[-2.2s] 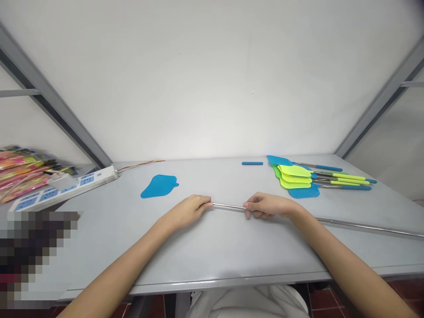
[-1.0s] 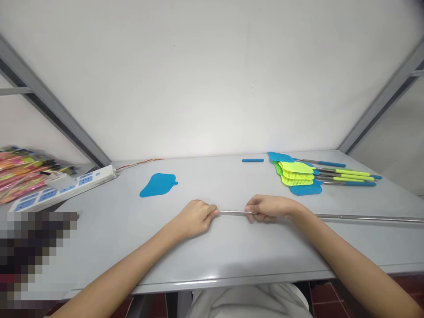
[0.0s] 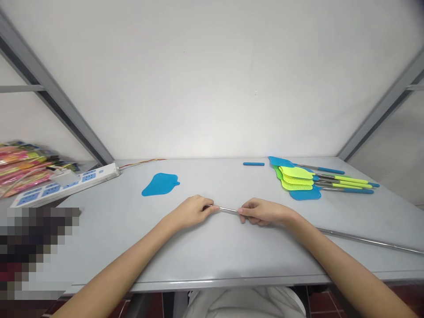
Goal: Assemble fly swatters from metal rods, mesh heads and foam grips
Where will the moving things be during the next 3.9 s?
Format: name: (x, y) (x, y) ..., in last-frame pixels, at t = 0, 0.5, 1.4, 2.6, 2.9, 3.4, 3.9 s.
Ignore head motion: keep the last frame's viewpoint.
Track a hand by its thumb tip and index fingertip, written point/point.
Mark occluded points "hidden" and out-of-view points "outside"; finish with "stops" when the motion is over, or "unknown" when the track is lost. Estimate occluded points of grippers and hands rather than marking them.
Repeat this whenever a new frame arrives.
telescopic metal rod: (321, 230) (320, 230) (317, 222) (322, 225) (326, 232) stops
left hand: (217, 207)/(207, 217) (218, 208)/(207, 217) (223, 215)/(211, 225) (208, 199)/(197, 209) (209, 201)/(198, 209) (213, 207)/(201, 212) (216, 209)/(204, 215)
right hand: (240, 211)/(244, 224) (239, 211)/(244, 224) (238, 215)/(247, 228) (244, 210)/(249, 220) (243, 210)/(248, 222) (247, 213)/(253, 225) (246, 213)/(251, 226)

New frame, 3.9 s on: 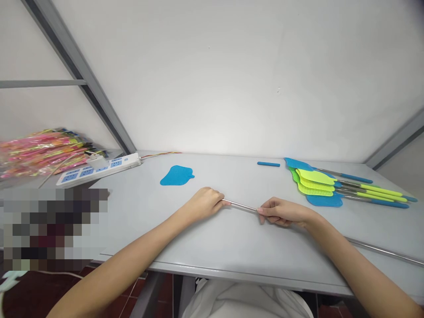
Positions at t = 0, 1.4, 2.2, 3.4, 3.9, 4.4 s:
telescopic metal rod: (350, 240) (349, 242) (343, 232) (345, 235) stops
left hand: (230, 203)/(217, 208) (222, 193)/(216, 200) (227, 203)/(221, 210) (227, 198)/(222, 206) (225, 192)/(219, 202) (221, 187)/(207, 196)

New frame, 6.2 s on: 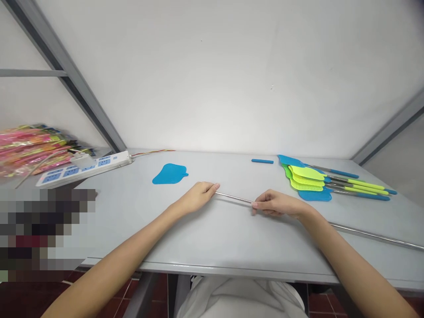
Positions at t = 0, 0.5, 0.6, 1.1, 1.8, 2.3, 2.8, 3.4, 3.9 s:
telescopic metal rod: (331, 225) (333, 223) (333, 224) (332, 223) (334, 227) (350, 228) (339, 218) (336, 223) (335, 230)
left hand: (220, 186)/(207, 195) (221, 191)/(209, 199) (222, 193)/(210, 200) (228, 200)/(216, 208) (224, 191)/(215, 202) (212, 178)/(209, 184) (217, 196)/(207, 202) (221, 199)/(211, 206) (198, 181)/(197, 184)
right hand: (254, 205)/(255, 217) (257, 206)/(258, 217) (257, 207)/(258, 218) (255, 212)/(256, 222) (255, 205)/(252, 217) (265, 199)/(265, 209) (264, 204)/(268, 217) (258, 207)/(263, 219) (256, 206)/(260, 219)

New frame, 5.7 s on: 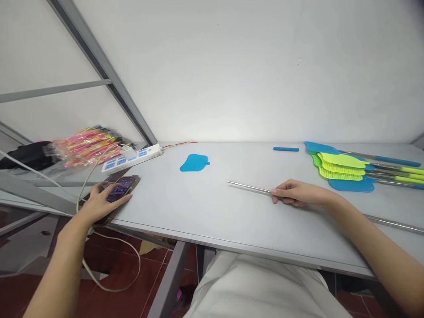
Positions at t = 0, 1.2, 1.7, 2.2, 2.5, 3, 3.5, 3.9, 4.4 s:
telescopic metal rod: (367, 216) (366, 219) (364, 219) (359, 214) (347, 223) (377, 241) (354, 220) (320, 216) (300, 212)
right hand: (274, 192)/(278, 205) (274, 193)/(277, 205) (272, 195)/(276, 207) (273, 201)/(277, 214) (258, 211)/(265, 225) (262, 211)/(262, 224) (267, 211)/(275, 224) (266, 212)/(270, 223) (306, 213)/(309, 224)

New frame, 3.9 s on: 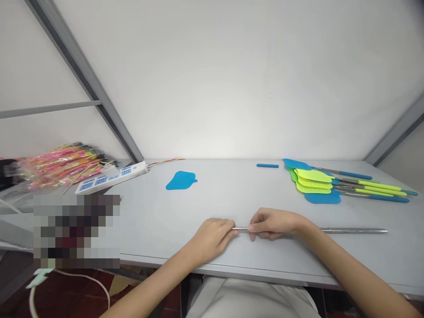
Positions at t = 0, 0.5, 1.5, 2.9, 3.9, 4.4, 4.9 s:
telescopic metal rod: (298, 231) (281, 228) (281, 238) (282, 238) (296, 257) (286, 247) (281, 247)
left hand: (235, 231)/(230, 238) (223, 227)/(218, 236) (221, 232)/(216, 241) (226, 230)/(220, 239) (260, 256)/(252, 256) (256, 250)/(247, 252) (256, 249)/(248, 251)
right hand: (251, 230)/(255, 241) (287, 228)/(291, 239) unknown

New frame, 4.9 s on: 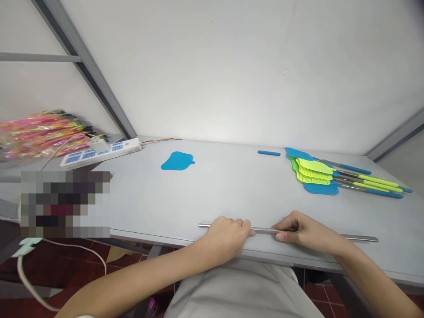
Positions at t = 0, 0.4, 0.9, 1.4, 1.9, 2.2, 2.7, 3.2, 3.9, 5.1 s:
telescopic metal rod: (276, 231) (275, 232) (273, 227) (275, 226) (279, 228) (278, 228) (274, 227) (273, 226) (273, 222) (272, 186)
left hand: (251, 232)/(243, 233) (252, 232)/(242, 233) (250, 225)/(235, 223) (240, 217)/(228, 221) (242, 222)/(230, 225) (244, 223)/(232, 225) (244, 221)/(232, 225) (244, 219)/(230, 222) (229, 207)/(223, 214) (239, 181)/(229, 186)
right hand: (278, 236)/(288, 251) (278, 236)/(276, 244) (278, 229)/(275, 239) (277, 226)/(276, 237) (279, 231)/(286, 242) (278, 230)/(299, 237) (272, 228)/(290, 238) (272, 227)/(271, 237) (274, 222)/(272, 231) (261, 186)/(259, 191)

